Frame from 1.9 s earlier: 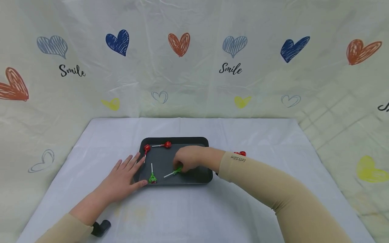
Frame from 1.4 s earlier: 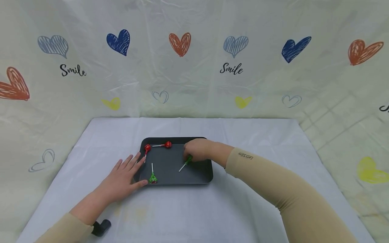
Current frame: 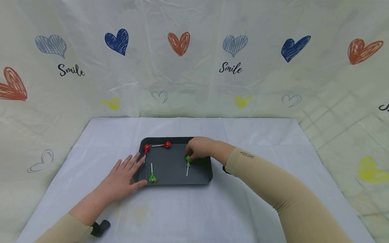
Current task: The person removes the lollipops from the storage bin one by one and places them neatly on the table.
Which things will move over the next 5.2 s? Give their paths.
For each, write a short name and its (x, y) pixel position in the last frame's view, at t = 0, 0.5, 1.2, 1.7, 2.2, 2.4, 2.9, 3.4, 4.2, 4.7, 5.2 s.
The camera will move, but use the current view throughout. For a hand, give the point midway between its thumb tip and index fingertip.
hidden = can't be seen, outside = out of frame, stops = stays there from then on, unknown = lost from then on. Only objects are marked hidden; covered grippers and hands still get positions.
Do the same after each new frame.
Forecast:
green lollipop: (188, 163) (188, 158) (204, 146) (235, 151) (253, 156) stops
right hand: (192, 161) (191, 156) (208, 143) (238, 149) (257, 153) (257, 154) (254, 155) (254, 155) (246, 147) (219, 148) (187, 158)

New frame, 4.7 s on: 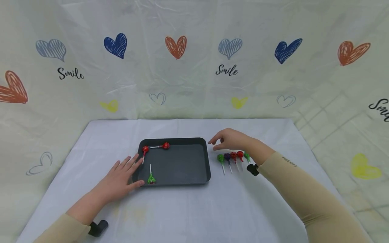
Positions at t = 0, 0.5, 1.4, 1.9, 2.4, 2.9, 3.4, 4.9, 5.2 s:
green lollipop: (151, 177) (151, 177) (151, 177) (154, 177) (162, 172) (178, 163) (181, 161) (183, 165) (183, 164)
right hand: (216, 148) (185, 159) (158, 180) (159, 183) (168, 177) (184, 166) (189, 159) (188, 162) (186, 160)

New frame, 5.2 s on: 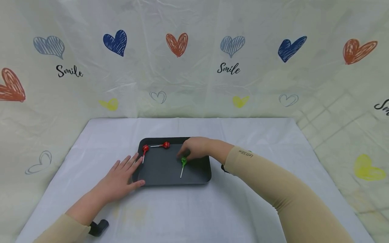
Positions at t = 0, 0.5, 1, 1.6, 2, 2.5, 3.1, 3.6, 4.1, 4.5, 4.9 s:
green lollipop: (184, 164) (184, 165) (186, 162) (193, 152) (213, 147) (250, 151) (257, 156) stops
right hand: (187, 160) (188, 163) (189, 161) (196, 150) (217, 145) (254, 150) (260, 153) (258, 154) (257, 149) (248, 146) (227, 142)

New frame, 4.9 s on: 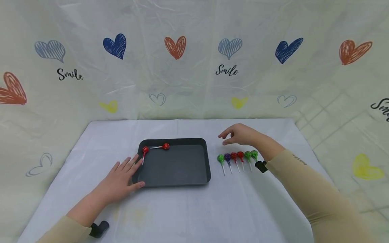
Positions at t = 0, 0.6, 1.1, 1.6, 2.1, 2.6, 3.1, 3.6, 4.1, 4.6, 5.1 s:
red lollipop: (163, 146) (163, 146) (163, 146) (162, 147) (164, 149) (170, 154) (170, 153) (171, 155) (178, 160) stops
right hand: (226, 143) (192, 144) (178, 150) (173, 150) (174, 150) (180, 154) (178, 153) (180, 155) (184, 158) (184, 154) (185, 158)

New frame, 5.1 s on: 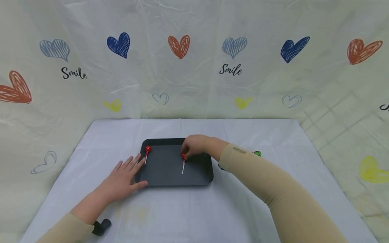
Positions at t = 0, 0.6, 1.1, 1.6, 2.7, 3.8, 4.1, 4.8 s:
red lollipop: (184, 160) (185, 159) (189, 151) (207, 145) (266, 154) (265, 157) stops
right hand: (188, 158) (188, 158) (191, 149) (209, 144) (269, 151) (268, 154) (267, 151) (259, 145)

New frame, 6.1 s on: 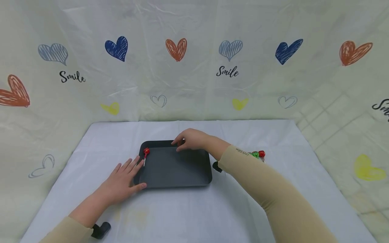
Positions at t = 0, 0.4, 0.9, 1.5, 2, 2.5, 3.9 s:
red lollipop: (146, 154) (146, 154) (146, 154) (146, 157) (153, 159) (165, 164) (167, 162)
right hand: (179, 149) (166, 153) (154, 155) (152, 157) (161, 159) (171, 162) (170, 160)

